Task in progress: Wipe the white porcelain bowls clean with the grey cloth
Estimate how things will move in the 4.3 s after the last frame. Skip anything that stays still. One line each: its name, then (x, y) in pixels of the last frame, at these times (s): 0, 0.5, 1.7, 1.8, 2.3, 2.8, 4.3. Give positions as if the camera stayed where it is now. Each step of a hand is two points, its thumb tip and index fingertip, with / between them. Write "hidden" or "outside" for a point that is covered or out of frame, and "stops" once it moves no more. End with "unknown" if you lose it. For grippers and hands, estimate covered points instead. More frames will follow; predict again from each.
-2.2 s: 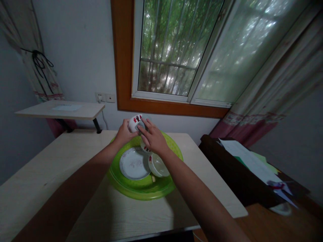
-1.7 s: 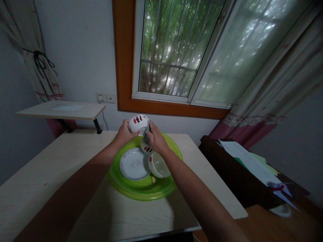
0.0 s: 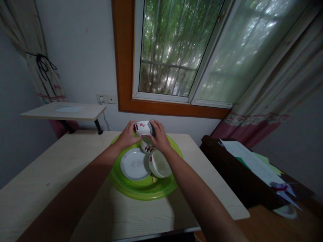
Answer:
grey cloth: (152, 129) (143, 127) (146, 126) (150, 126) (151, 127) (148, 126) (144, 127)
right hand: (147, 135)/(150, 121) (143, 139)/(140, 125) (146, 134)/(145, 122) (150, 131)/(151, 119) (148, 133)/(150, 120) (148, 133)/(147, 120) (143, 139)/(141, 124)

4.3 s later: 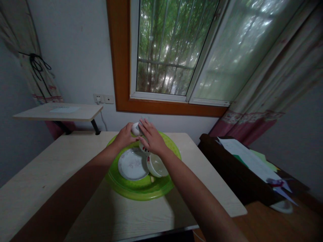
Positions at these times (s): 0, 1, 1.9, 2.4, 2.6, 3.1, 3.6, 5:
grey cloth: (141, 126) (151, 132) (144, 134) (150, 135) (148, 134) (147, 132) (151, 127) (155, 129)
right hand: (140, 139)/(138, 124) (153, 127)/(152, 120) (145, 133)/(143, 132) (151, 129)/(148, 129) (150, 130)/(148, 129) (151, 129)/(148, 126) (152, 129)/(149, 123) (145, 134)/(153, 119)

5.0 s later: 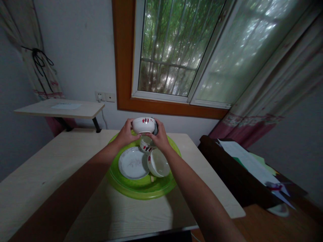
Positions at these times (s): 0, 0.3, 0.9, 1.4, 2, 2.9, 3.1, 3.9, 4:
white porcelain bowl with red and black pattern: (144, 126) (144, 126) (142, 126) (142, 125) (138, 122) (137, 120) (137, 120) (139, 122) (140, 123)
grey cloth: (156, 128) (154, 127) (149, 126) (151, 125) (144, 124) (147, 130) (146, 130) (149, 132) (150, 133)
left hand: (141, 135)/(136, 121) (140, 135)/(140, 122) (140, 136)/(138, 124) (141, 135)/(136, 124) (139, 131)/(131, 121) (137, 129)/(128, 120) (137, 129)/(129, 120) (138, 131)/(130, 121) (139, 132)/(132, 122)
right hand: (146, 134)/(154, 119) (147, 133)/(152, 119) (145, 135)/(149, 119) (150, 130)/(151, 117) (146, 134)/(143, 121) (150, 132)/(145, 124) (150, 132)/(145, 124) (151, 130)/(151, 119) (152, 130)/(150, 119)

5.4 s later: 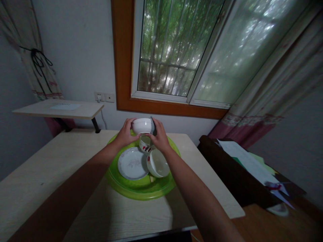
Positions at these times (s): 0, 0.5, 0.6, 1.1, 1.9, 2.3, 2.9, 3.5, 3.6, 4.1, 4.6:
white porcelain bowl with red and black pattern: (143, 126) (140, 126) (139, 125) (137, 123) (137, 122) (142, 126) (141, 126) (142, 126) (142, 126) (140, 128) (141, 126)
grey cloth: (153, 127) (144, 124) (140, 125) (146, 124) (146, 127) (135, 128) (151, 134) (153, 130) (152, 129) (144, 128) (152, 128)
left hand: (140, 135)/(136, 120) (140, 134)/(136, 122) (139, 133)/(135, 122) (138, 130)/(130, 120) (137, 130)/(129, 120) (138, 136)/(135, 123) (139, 136)/(134, 122) (139, 134)/(133, 121) (140, 135)/(135, 120) (138, 136)/(136, 125) (140, 135)/(133, 124)
right hand: (145, 134)/(152, 118) (144, 136)/(142, 123) (143, 137)/(138, 126) (147, 133)/(144, 122) (148, 133)/(144, 122) (141, 139)/(134, 129) (152, 128)/(153, 119) (145, 134)/(153, 119) (146, 134)/(152, 119) (144, 138)/(144, 121) (146, 132)/(152, 118)

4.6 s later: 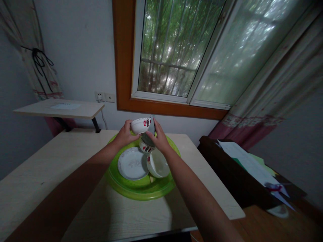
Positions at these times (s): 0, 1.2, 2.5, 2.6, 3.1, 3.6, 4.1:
white porcelain bowl with red and black pattern: (142, 126) (142, 126) (140, 124) (139, 124) (137, 121) (135, 119) (138, 124)
grey cloth: (152, 128) (151, 126) (149, 125) (146, 125) (146, 127) (144, 127) (146, 124)
left hand: (140, 135)/(134, 124) (141, 134)/(136, 122) (140, 133)/(133, 122) (140, 133)/(133, 122) (137, 129)/(128, 120) (133, 126)/(126, 119) (138, 131)/(132, 123)
right hand: (147, 132)/(153, 118) (148, 134)/(151, 118) (147, 133)/(151, 119) (145, 134)/(147, 120) (147, 132)/(149, 119) (143, 136)/(145, 121) (145, 135)/(147, 120)

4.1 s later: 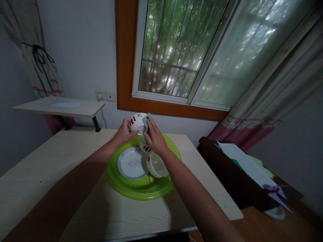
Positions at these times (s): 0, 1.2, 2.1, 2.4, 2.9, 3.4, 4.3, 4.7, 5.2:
grey cloth: (146, 124) (153, 128) (151, 125) (154, 131) (153, 128) (142, 128) (144, 125) (145, 125) (154, 131)
left hand: (138, 131)/(132, 122) (140, 136)/(138, 121) (139, 132)/(131, 123) (140, 132)/(132, 123) (140, 135)/(137, 123) (140, 137)/(138, 126) (141, 133)/(133, 125) (138, 129)/(129, 122) (139, 132)/(133, 124)
right hand: (145, 134)/(148, 120) (146, 134)/(152, 120) (146, 132)/(152, 118) (146, 132)/(153, 119) (148, 133)/(153, 118) (143, 137)/(141, 123) (145, 135)/(145, 120) (145, 134)/(146, 120) (145, 134)/(152, 121)

